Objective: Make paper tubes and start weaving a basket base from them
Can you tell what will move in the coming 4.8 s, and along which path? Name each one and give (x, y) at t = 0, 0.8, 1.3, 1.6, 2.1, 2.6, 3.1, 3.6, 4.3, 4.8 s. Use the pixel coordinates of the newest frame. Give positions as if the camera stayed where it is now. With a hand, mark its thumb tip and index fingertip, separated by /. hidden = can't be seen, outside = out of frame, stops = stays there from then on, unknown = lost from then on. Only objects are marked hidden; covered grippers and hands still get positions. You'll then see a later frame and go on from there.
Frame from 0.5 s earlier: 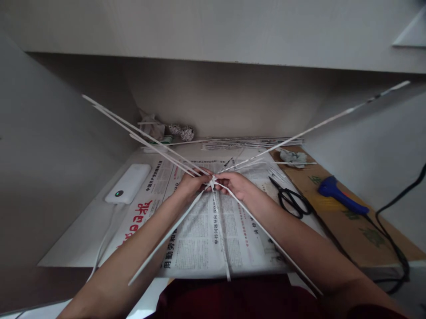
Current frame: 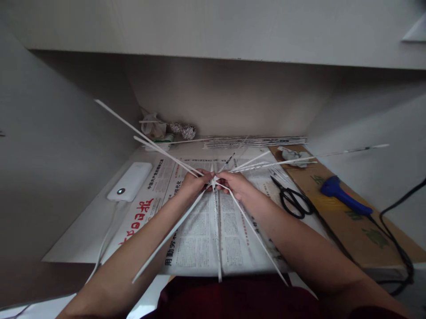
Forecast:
woven paper tube basket base: (214, 183) (218, 183) (215, 188) (214, 190) (216, 190) (213, 185) (207, 182) (209, 183) (210, 186) (203, 183)
left hand: (216, 173)/(213, 177) (215, 178)/(218, 176) (218, 177)/(217, 178) (220, 180)/(215, 179) (220, 184)/(216, 182) (216, 178)/(209, 176) (210, 174)/(205, 173) (212, 175)/(205, 173) (214, 179)/(210, 175) (209, 175)/(206, 170)
right hand: (216, 175)/(218, 176) (220, 177)/(226, 176) (215, 184)/(218, 183) (215, 186)/(216, 184) (218, 186)/(219, 183) (218, 177)/(217, 178) (215, 170)/(216, 173) (215, 170)/(218, 172) (215, 177)/(217, 176) (210, 175)/(211, 178)

